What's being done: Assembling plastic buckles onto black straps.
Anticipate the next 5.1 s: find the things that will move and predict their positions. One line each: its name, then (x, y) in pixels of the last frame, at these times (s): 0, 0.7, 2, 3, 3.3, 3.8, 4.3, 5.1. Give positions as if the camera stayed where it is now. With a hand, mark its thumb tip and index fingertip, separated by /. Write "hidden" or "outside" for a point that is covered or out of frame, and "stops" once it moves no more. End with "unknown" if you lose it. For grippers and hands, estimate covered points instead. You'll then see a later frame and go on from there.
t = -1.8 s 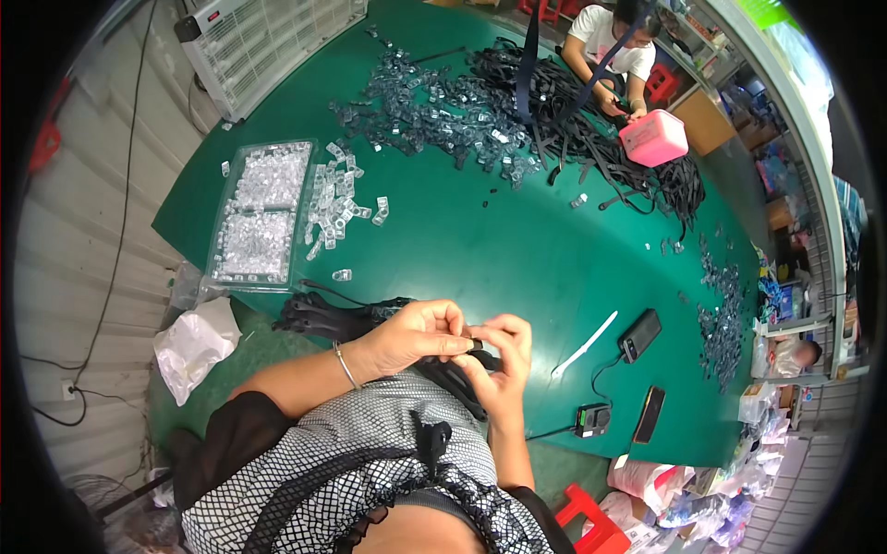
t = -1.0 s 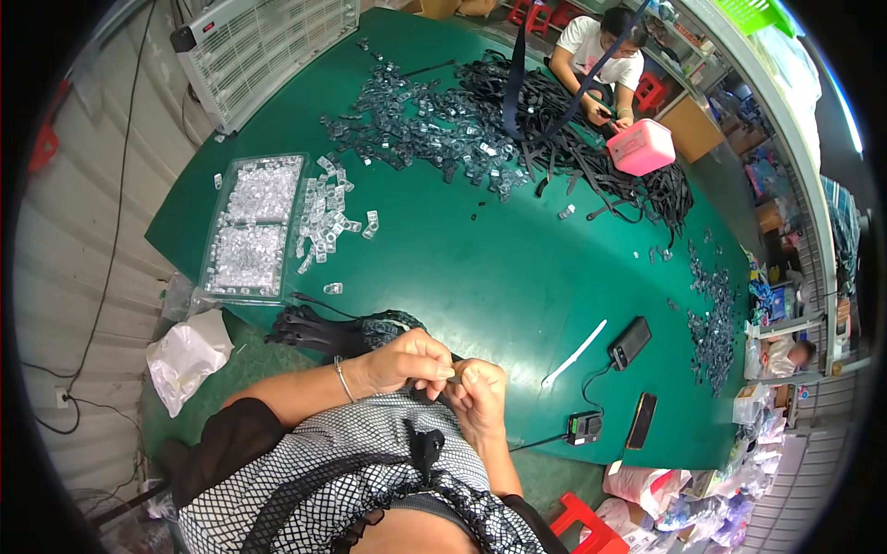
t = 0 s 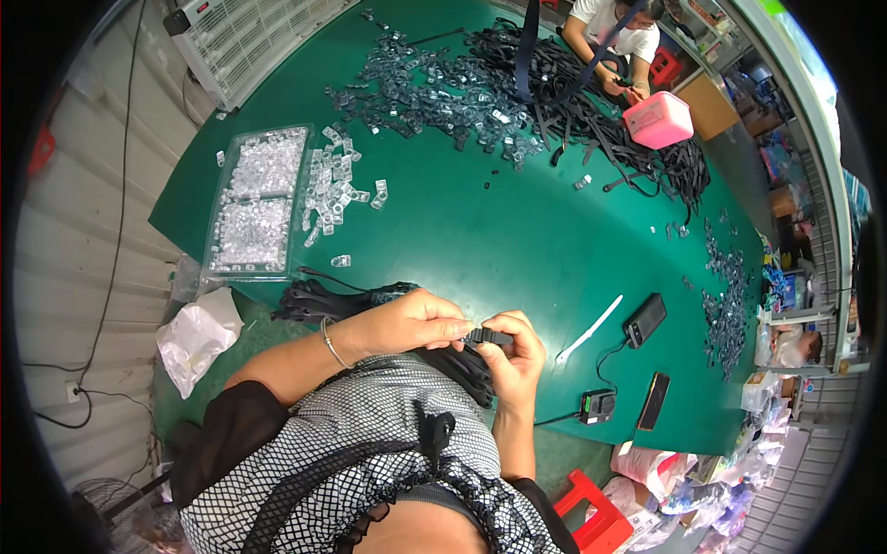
black strap with clear buckle: (480, 337) (480, 339) (476, 336) (482, 330) (431, 307) (412, 298) hidden hidden
left hand: (468, 328)/(460, 346) (463, 331)/(457, 341) (461, 327)/(464, 332) (451, 330)/(462, 320) (362, 296)/(369, 280) (348, 296)/(355, 281) (412, 264)/(417, 248) (463, 218)/(467, 206)
right hand: (474, 345)/(487, 325) (468, 346)/(479, 326) (471, 349)/(487, 323) (487, 345)/(503, 322) (475, 349)/(484, 324) (463, 346)/(467, 329) (495, 308)/(497, 302) (546, 162)/(548, 159)

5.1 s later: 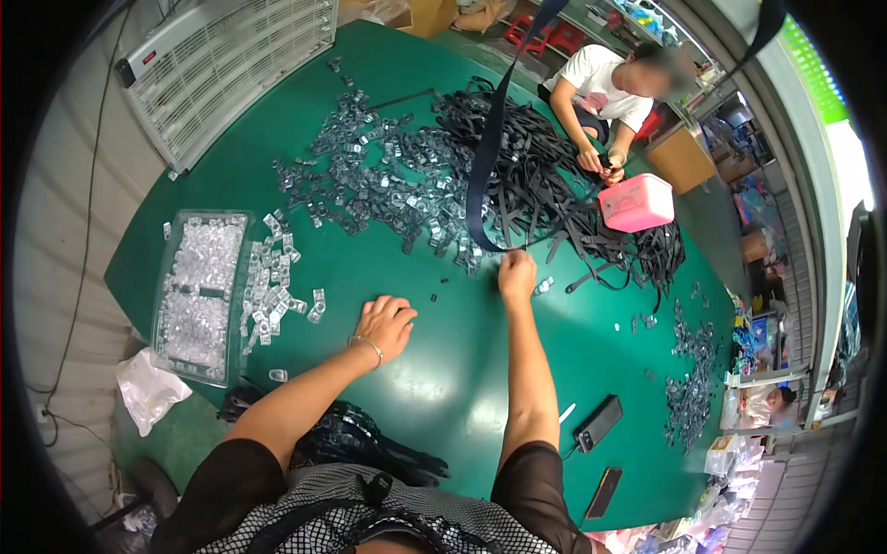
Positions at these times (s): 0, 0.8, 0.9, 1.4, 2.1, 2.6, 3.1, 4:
bunch of black straps: hidden (454, 236) (451, 247) (456, 238) (461, 252) stops
left hand: (406, 328)/(411, 316) (442, 253)/(458, 259) (438, 255)/(450, 257) (438, 257)/(443, 258) (452, 272)/(461, 275) (446, 271)/(456, 269) (451, 271)/(455, 274) (450, 278)/(461, 284)
right hand: (504, 258)/(507, 254) (456, 266)/(459, 262) (454, 274)/(457, 269) (506, 226)/(515, 231) (498, 265)/(498, 266) (525, 235)/(533, 231) (515, 236)/(519, 239) (478, 262)/(480, 259)

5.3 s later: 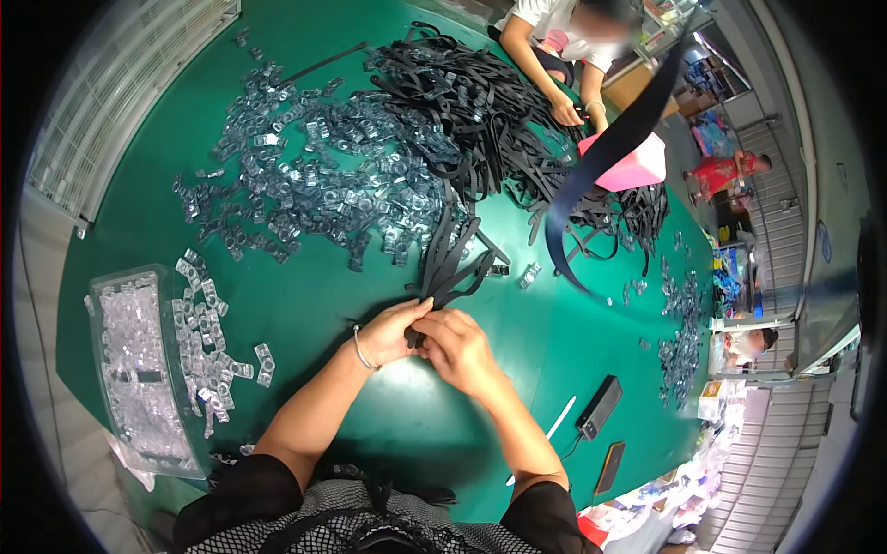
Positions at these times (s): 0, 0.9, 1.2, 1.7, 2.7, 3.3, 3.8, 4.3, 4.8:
bunch of black straps: (441, 277) (520, 299) (544, 337) (537, 327) (539, 324) (537, 324) (530, 325) stops
small black plastic loop: hidden hidden hidden hidden hidden (572, 227) (529, 281) (534, 294) (536, 295)
left hand: (427, 302)/(440, 317) (420, 284)/(431, 280) (506, 262)/(507, 258) (567, 219)/(565, 217) (578, 213)/(575, 199) (572, 232)/(573, 227) (529, 276)/(537, 272) (525, 296)/(535, 287) (525, 292)/(536, 287)
right hand: (438, 340)/(426, 325) (548, 296)/(538, 283) (587, 322)/(577, 321) (567, 315)/(559, 311) (561, 311)/(553, 306) (560, 308)/(552, 303) (549, 305)/(542, 300) (535, 313)/(538, 316) (533, 317)/(537, 321)

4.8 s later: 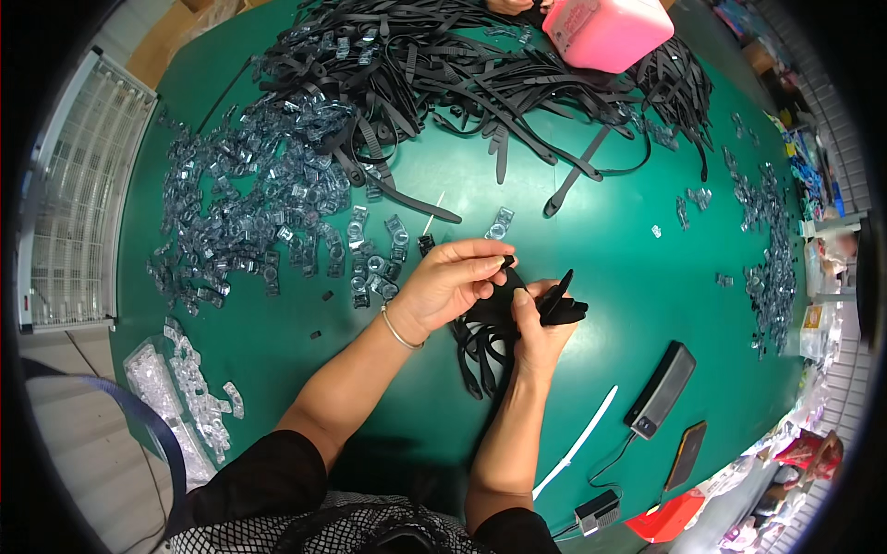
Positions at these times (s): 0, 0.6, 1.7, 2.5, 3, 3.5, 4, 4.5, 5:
bunch of black straps: (499, 313) (501, 311) (502, 308) (512, 315) (536, 330) (528, 319) (536, 311) (528, 320) (527, 324)
left hand: (487, 261)/(505, 247) (491, 267)/(505, 252) (500, 273)/(492, 280) (496, 253)/(496, 263) (511, 356)/(492, 351) (503, 278)/(517, 268) (499, 261)/(518, 277) (503, 274)/(514, 262) (501, 261)/(513, 252)
right hand: (515, 291)/(526, 295) (516, 289)/(526, 295) (491, 291)/(506, 278) (523, 287)/(529, 278) (570, 285)/(577, 274) (566, 275)/(565, 265) (572, 275)/(567, 270) (545, 280)/(546, 274) (537, 275)/(538, 272)

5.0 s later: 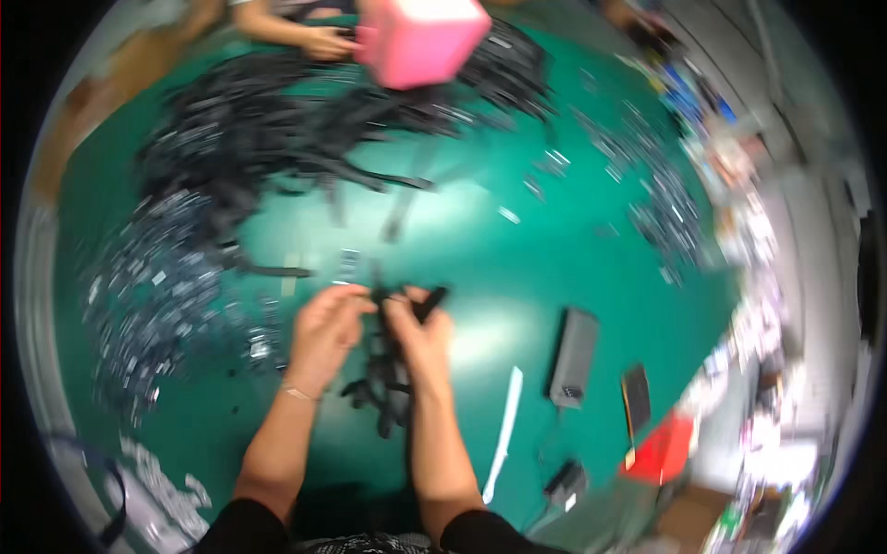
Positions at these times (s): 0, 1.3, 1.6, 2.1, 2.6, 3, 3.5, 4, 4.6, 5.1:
bunch of black straps: (394, 346) (351, 323) (356, 328) (378, 351) (383, 348) (378, 353) (375, 351) (380, 354) (367, 354) (350, 339)
small black plastic loop: hidden hidden hidden hidden (354, 297) (360, 306) (363, 307) (369, 314) hidden hidden
left hand: (344, 302)/(354, 289) (315, 287)/(314, 267) (315, 285)/(321, 270) (327, 300)/(335, 282) (342, 299)/(358, 289) (347, 307)/(365, 297) (351, 308)/(368, 298) (357, 314)/(372, 306) (343, 315)/(344, 325) (310, 299)/(316, 304)
right hand: (383, 301)/(387, 296) (345, 291)/(355, 292) (351, 296)/(361, 298) (365, 306)/(372, 298) (377, 308)/(384, 311) (374, 311)/(377, 309) (369, 315)/(377, 305) (367, 323)/(380, 304) (345, 328)/(353, 307) (342, 335)/(357, 322)

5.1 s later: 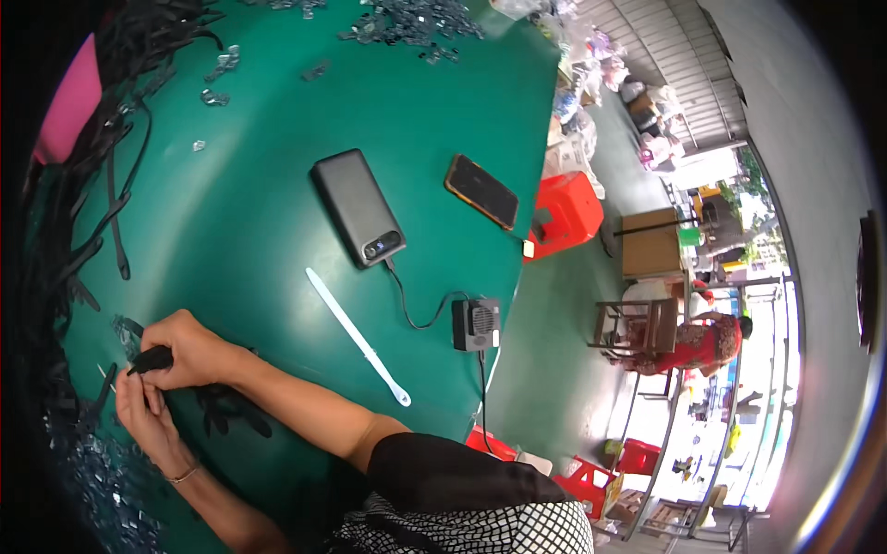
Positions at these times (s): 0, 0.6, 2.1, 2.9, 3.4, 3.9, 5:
bunch of black straps: (173, 371) (177, 365) (197, 352) (190, 355) (186, 360) stops
left hand: (130, 370)/(137, 369) (129, 366)/(138, 366) (141, 374)/(116, 353) (147, 354)/(144, 331) (141, 357)/(139, 332) (143, 359)/(136, 337) (153, 356)/(162, 368)
right hand: (156, 377)/(157, 356) (156, 368)/(157, 352) (168, 315)/(162, 305) (164, 318)/(162, 314) (168, 335)/(173, 332) (171, 344)/(178, 343) (175, 367)/(158, 352)

